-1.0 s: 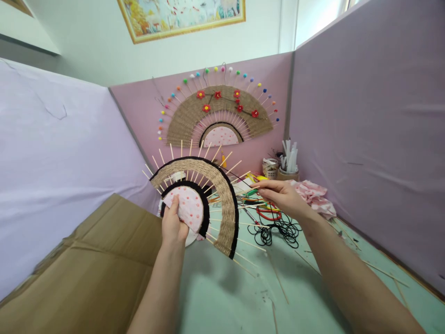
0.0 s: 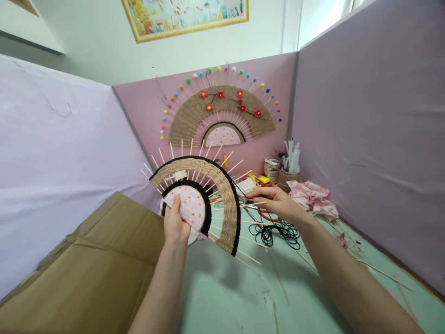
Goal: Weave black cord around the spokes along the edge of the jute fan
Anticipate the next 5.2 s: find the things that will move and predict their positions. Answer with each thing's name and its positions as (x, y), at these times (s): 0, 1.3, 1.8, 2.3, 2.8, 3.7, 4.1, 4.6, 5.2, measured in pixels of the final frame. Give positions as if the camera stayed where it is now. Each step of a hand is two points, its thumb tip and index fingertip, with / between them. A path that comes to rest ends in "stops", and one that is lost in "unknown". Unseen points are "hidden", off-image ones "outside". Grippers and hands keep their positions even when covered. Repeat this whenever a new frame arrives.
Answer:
woven jute fan with black trim and bare spokes: (201, 193) (194, 191) (197, 192) (222, 189) (223, 185) (207, 187) (194, 183) (194, 184) (198, 183)
black cord: (274, 229) (269, 234) (268, 234) (273, 234) (276, 232) (270, 233) (272, 230) (277, 230) (272, 241)
left hand: (179, 196)/(176, 192) (172, 198)/(170, 194) (178, 199)/(180, 195) (200, 198)/(205, 196) (209, 202)/(208, 202) (207, 202)/(218, 193) (196, 198)/(205, 187) (198, 197)/(208, 190) (202, 197)/(211, 194)
right hand: (252, 200)/(245, 198) (246, 204)/(235, 193) (242, 211)/(232, 207) (256, 188)/(258, 195) (260, 193)/(262, 203) (247, 205)/(251, 212) (256, 199)/(245, 195) (269, 198)/(272, 207) (273, 213)/(264, 208)

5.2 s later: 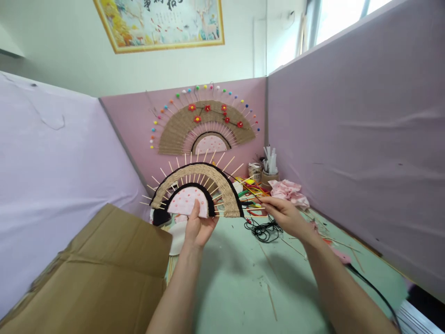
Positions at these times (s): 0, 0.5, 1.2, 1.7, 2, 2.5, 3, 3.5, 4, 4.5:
woven jute fan with black trim and bare spokes: (195, 187) (216, 206) (209, 218) (201, 217) (201, 216) (202, 217) (211, 218) (217, 221) (213, 219) (222, 222)
black cord: (263, 228) (282, 229) (275, 249) (277, 254) (278, 256) (278, 257) (277, 255) (279, 257) stops
left hand: (199, 200)/(207, 196) (216, 218)/(225, 216) (211, 231)/(222, 229) (205, 229)/(215, 227) (204, 228)/(214, 227) (206, 229)/(213, 227) (213, 231)/(220, 227) (222, 239)/(226, 232) (220, 238)/(222, 231) (224, 240)/(229, 234)
right hand: (262, 205)/(254, 203) (268, 239)/(261, 233) (276, 277)/(267, 268) (285, 281)/(279, 272) (286, 283)/(278, 274) (279, 287)/(273, 281) (264, 300)/(256, 297) (286, 285)/(286, 289) (293, 289)/(290, 293) (285, 288)/(282, 289)

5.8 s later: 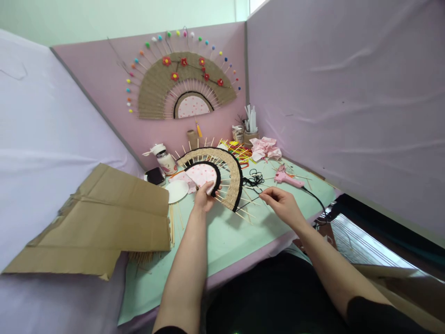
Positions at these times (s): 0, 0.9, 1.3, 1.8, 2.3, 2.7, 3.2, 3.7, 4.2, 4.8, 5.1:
woven jute fan with black trim and bare spokes: hidden (223, 177) (229, 181) (225, 180) (221, 179) (225, 182) (218, 184) (212, 186) (211, 186) (219, 187) (222, 188)
right hand: (261, 195)/(262, 199) (260, 197)/(260, 200) (259, 198)/(263, 204) (264, 198)/(266, 199) (274, 192)/(272, 193) (270, 192)/(270, 195) (250, 187)/(249, 189) (254, 187)/(254, 189) stops

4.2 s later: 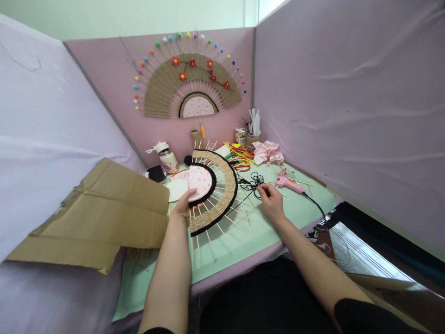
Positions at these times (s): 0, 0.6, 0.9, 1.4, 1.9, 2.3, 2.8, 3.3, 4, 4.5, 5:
woven jute fan with black trim and bare spokes: (213, 186) (220, 188) (223, 189) (220, 191) (214, 190) (214, 188) (201, 182) (200, 186) (208, 191) (210, 190) (213, 192)
black cord: (251, 185) (255, 181) (257, 181) (256, 185) (254, 184) (253, 186) (245, 179) (247, 170) (244, 168) stops
left hand: (197, 190)/(204, 187) (205, 191)/(210, 189) (207, 194)/(213, 192) (203, 192)/(209, 190) (198, 191)/(204, 187) (197, 189)/(204, 186) (185, 187)/(196, 184) (184, 191)/(195, 189) (191, 194)/(199, 197) stops
right hand: (258, 188)/(258, 189) (257, 188)/(257, 190) (257, 188)/(257, 190) (262, 186)/(261, 188) (264, 179)/(262, 180) (254, 168)/(254, 171) (223, 149)/(225, 152) (228, 136)/(228, 139) (225, 145)/(227, 148) (223, 144)/(227, 147) (228, 141)/(232, 143)

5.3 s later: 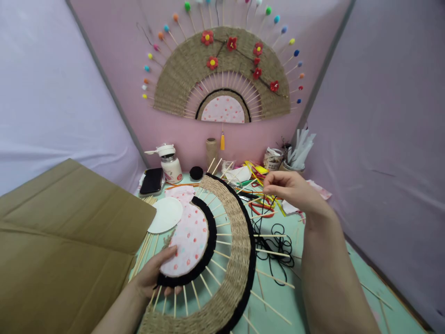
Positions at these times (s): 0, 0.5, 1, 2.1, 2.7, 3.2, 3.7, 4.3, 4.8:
woven jute fan with black trim and bare spokes: (211, 250) (210, 252) (212, 250) (223, 260) (225, 264) (223, 261) (225, 263) (228, 267) (231, 271)
black cord: (273, 245) (274, 244) (275, 243) (281, 242) (283, 242) (281, 241) (278, 245) (280, 240) (281, 238)
left hand: (181, 249)/(187, 268) (178, 250)/(186, 269) (178, 249)/(189, 266) (189, 255)/(194, 286) (184, 259)/(196, 289) (184, 258)/(193, 290) (188, 261)/(198, 289) (188, 264)/(201, 287) (190, 266)/(202, 295)
right hand: (261, 188)/(267, 192) (264, 194)/(264, 195) (242, 188)/(246, 192) (276, 170)/(271, 169) (269, 170)/(271, 167) (259, 174)/(262, 172) (236, 183)/(238, 182) (252, 174)/(255, 175) (260, 171)/(262, 168)

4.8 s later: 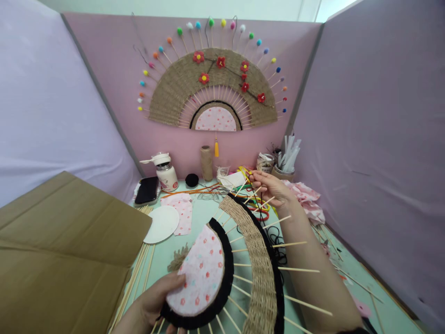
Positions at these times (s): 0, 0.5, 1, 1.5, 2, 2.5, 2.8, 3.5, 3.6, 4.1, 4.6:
black cord: (275, 239) (274, 235) (271, 233) (240, 203) (244, 199) (247, 193) (242, 192) (233, 194) stops
left hand: (188, 274)/(201, 304) (188, 276)/(201, 303) (187, 275)/(202, 304) (189, 280)/(204, 301) (193, 284)/(209, 296) (192, 281)/(207, 294) (190, 277)/(205, 293) (190, 273)/(206, 287) (189, 274)/(206, 287) (191, 273)/(206, 283) (191, 274)/(206, 282)
right hand: (252, 176)/(254, 173) (249, 176)/(251, 173) (244, 178)/(247, 175) (224, 193)/(227, 190) (242, 180)/(243, 179) (249, 177)/(252, 173) (245, 180)/(245, 180) (231, 196)/(231, 196) (230, 197)/(230, 197) (234, 193)/(233, 194) (233, 192)/(231, 195)

